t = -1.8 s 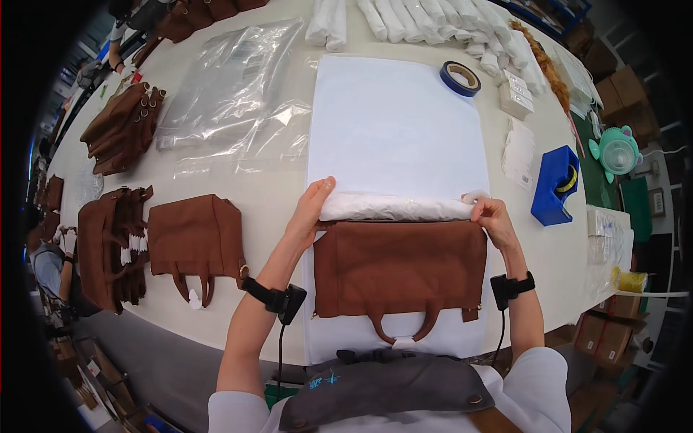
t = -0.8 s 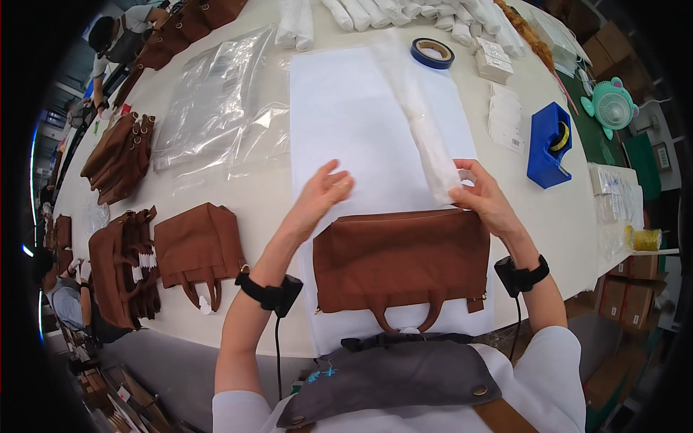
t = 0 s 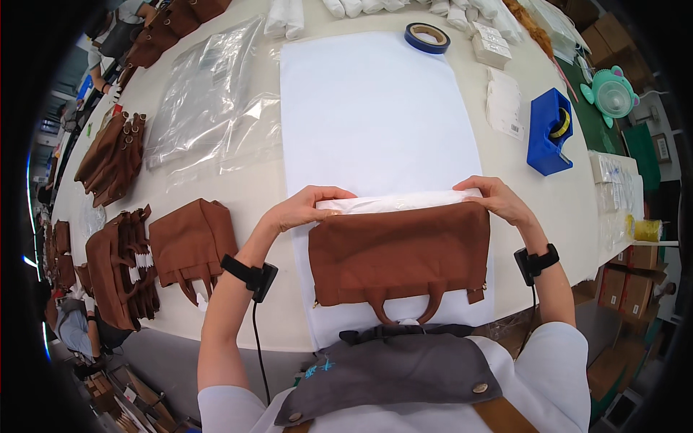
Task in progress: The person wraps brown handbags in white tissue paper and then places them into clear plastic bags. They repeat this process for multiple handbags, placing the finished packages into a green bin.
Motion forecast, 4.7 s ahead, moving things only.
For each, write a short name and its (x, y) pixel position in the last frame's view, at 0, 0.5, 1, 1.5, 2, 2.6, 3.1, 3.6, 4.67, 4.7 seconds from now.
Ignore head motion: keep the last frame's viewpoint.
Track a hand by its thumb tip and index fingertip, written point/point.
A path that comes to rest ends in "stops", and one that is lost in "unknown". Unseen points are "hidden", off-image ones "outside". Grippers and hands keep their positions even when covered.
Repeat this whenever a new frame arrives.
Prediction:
brown handbag: (398, 253) (398, 253) (395, 190) (390, 184) stops
white tissue paper sheet: (384, 173) (384, 173) (384, 173) (384, 173) (355, 122) (377, 176) (390, 192) (394, 189) (394, 223) (392, 218)
left hand: (343, 212)/(355, 197) (354, 214)/(343, 211) (384, 178)/(387, 144) (391, 193)/(390, 158) (395, 192)/(392, 156) (380, 170)/(385, 135) (287, 155)/(285, 129) (386, 237)/(394, 199) (380, 230)/(392, 194) (378, 230)/(391, 195)
right hand: (466, 198)/(457, 191) (448, 193)/(461, 197) (431, 125)/(440, 130) (403, 85)/(387, 73) (388, 52)/(384, 44) (461, 216)/(441, 184) (426, 250)/(434, 201) (469, 177)/(481, 155) (442, 215)/(437, 197) (438, 209)/(433, 193)

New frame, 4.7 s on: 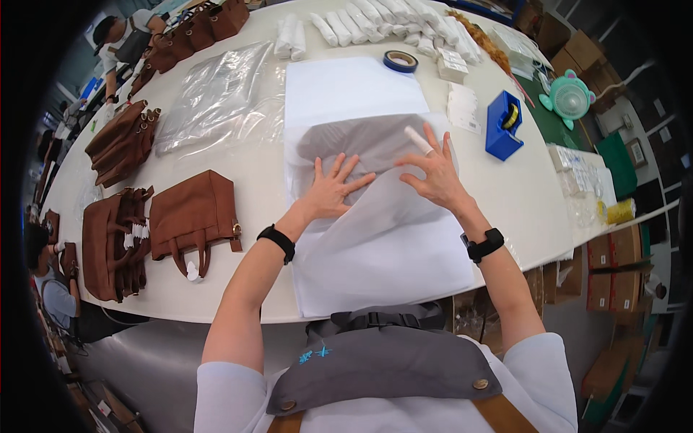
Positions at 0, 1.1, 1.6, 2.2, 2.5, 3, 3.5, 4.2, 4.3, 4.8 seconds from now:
brown handbag: (368, 166) (368, 166) (368, 166) (368, 166) (368, 166) (368, 166) (368, 166) (372, 193) (373, 209) (368, 207)
white tissue paper sheet: (372, 193) (367, 182) (371, 177) (371, 177) (371, 177) (371, 177) (371, 177) (373, 201) (375, 221) (368, 216)
clear plastic bag: (223, 106) (223, 106) (223, 106) (223, 106) (223, 106) (223, 106) (223, 106) (223, 106) (223, 106) (207, 104)
left hand: (361, 207)/(371, 176) (341, 228)/(346, 187) (370, 228)/(375, 196) unknown
right hand: (408, 171)/(403, 159) (397, 161)/(401, 161) (473, 179)/(486, 162) (509, 164)/(506, 170) (424, 145)/(416, 147) (386, 151)/(387, 139) (472, 205)/(477, 209) (437, 160)/(443, 163) (444, 183)/(447, 187) (467, 134)/(468, 137)

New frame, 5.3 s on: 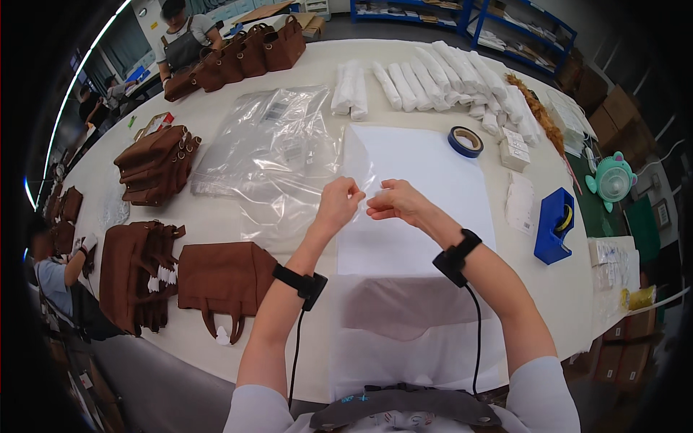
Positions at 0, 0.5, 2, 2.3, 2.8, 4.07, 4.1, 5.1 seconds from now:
brown handbag: (412, 314) (412, 314) (426, 322) (425, 230) stops
white tissue paper sheet: (412, 328) (412, 328) (426, 333) (425, 240) stops
clear plastic bag: (301, 179) (407, 182) (428, 263) (429, 264) (421, 284) (425, 284) (425, 284) (422, 269)
left hand: (360, 192)/(351, 194) (324, 223)/(325, 221) (357, 328)/(345, 286) (358, 329)/(338, 293) (334, 331)/(329, 322) (359, 321)/(363, 295) (375, 319)/(384, 292) (356, 338)/(358, 338)
right hand: (371, 196)/(377, 192) (487, 203)/(487, 206) (496, 316)/(501, 328) (490, 337)/(503, 343) (494, 346)/(491, 350) (505, 290)/(514, 268) (493, 284)/(501, 261) (361, 258)/(352, 234)

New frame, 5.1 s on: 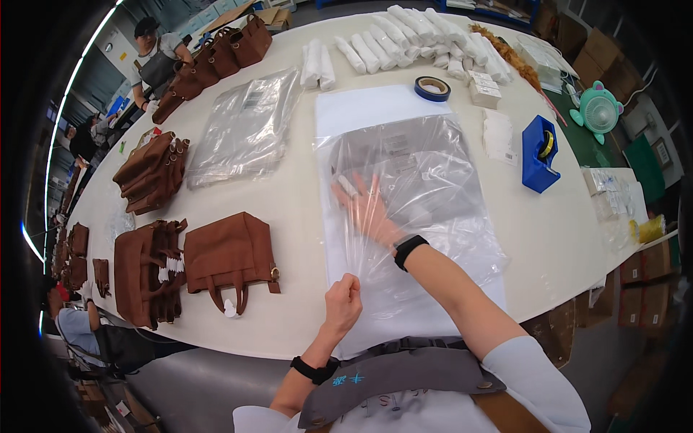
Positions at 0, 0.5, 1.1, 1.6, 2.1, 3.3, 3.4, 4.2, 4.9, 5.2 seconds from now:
clear plastic bag: (409, 211) (411, 213) (411, 213) (415, 198) (409, 205) (416, 210) (417, 215) (415, 199) (412, 200) (408, 204)
white barcode label: hidden hidden (501, 155) (434, 204) (442, 142) (442, 142) (442, 142) (442, 142) (445, 144) (445, 171)
left hand: (353, 287)/(354, 285) (359, 296)/(360, 287) (419, 273)/(429, 255) (442, 237)/(447, 234) (411, 248)/(400, 245) (359, 265)/(355, 266) (352, 293)/(351, 289) (421, 241)/(422, 238) (434, 252)/(435, 248) (432, 262)/(431, 258)
right hand: (348, 210)/(336, 188) (467, 247)/(471, 229) (506, 176)/(505, 165) (440, 238)/(442, 211) (438, 193)/(456, 171) (554, 337)/(555, 340) (535, 331)/(533, 339) (423, 219)/(428, 196) (430, 178)/(437, 158) (427, 221)/(432, 195)

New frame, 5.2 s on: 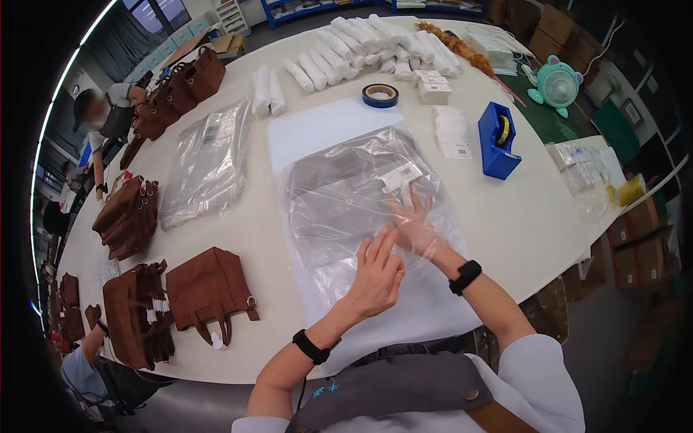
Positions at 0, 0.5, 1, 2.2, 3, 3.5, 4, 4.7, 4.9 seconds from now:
brown handbag: (362, 189) (362, 189) (362, 189) (367, 210) (367, 210) (269, 352) outside outside hidden
white tissue paper sheet: (364, 199) (364, 199) (364, 199) (370, 219) (369, 218) (270, 354) outside outside hidden
clear plastic bag: (366, 216) (378, 233) (376, 241) (370, 227) (363, 227) (263, 389) outside outside outside
white barcode label: (401, 176) (403, 181) (403, 181) (413, 202) (416, 200) hidden hidden hidden hidden
left hand: (398, 270)/(396, 266) (309, 243)/(305, 249) (329, 337)/(330, 332) (300, 271)/(315, 283) (388, 275)/(397, 247) (276, 390)/(264, 395) outside outside outside
right hand: (393, 228)/(394, 202) (463, 233)/(461, 227) (373, 265)/(367, 232) (458, 209)/(465, 231) (421, 259)/(413, 262) (391, 277)/(387, 279) (321, 317)/(326, 317) (335, 330)/(342, 327) (337, 332)/(343, 329)

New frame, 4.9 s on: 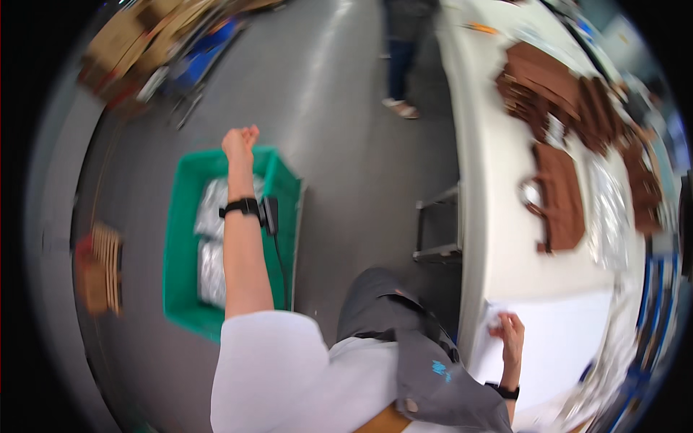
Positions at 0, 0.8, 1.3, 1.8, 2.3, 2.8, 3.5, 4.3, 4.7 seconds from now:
brown handbag: (560, 197) (591, 240) (546, 349) (533, 351) (522, 352) (531, 352) (531, 358) (551, 350) (554, 352)
white paper-wrapped roll: (623, 307) (623, 307) (623, 307) (623, 307) (623, 307) (611, 334) (561, 358) hidden hidden
left hand: (242, 132)/(242, 128) (566, 269)/(564, 261) (541, 301)/(558, 299) (514, 313)/(526, 298) (506, 307)/(515, 300) (529, 300)/(535, 290) (552, 323)/(558, 316) (570, 316)/(575, 310) (554, 341)/(567, 342)
right hand: (504, 315)/(499, 316) (515, 394)/(514, 391) (505, 399)/(508, 401) (523, 400)/(514, 406) (606, 313)/(611, 310) (597, 370)/(594, 372) (531, 400)/(531, 393) (559, 370)/(551, 376) (566, 363)/(568, 361)

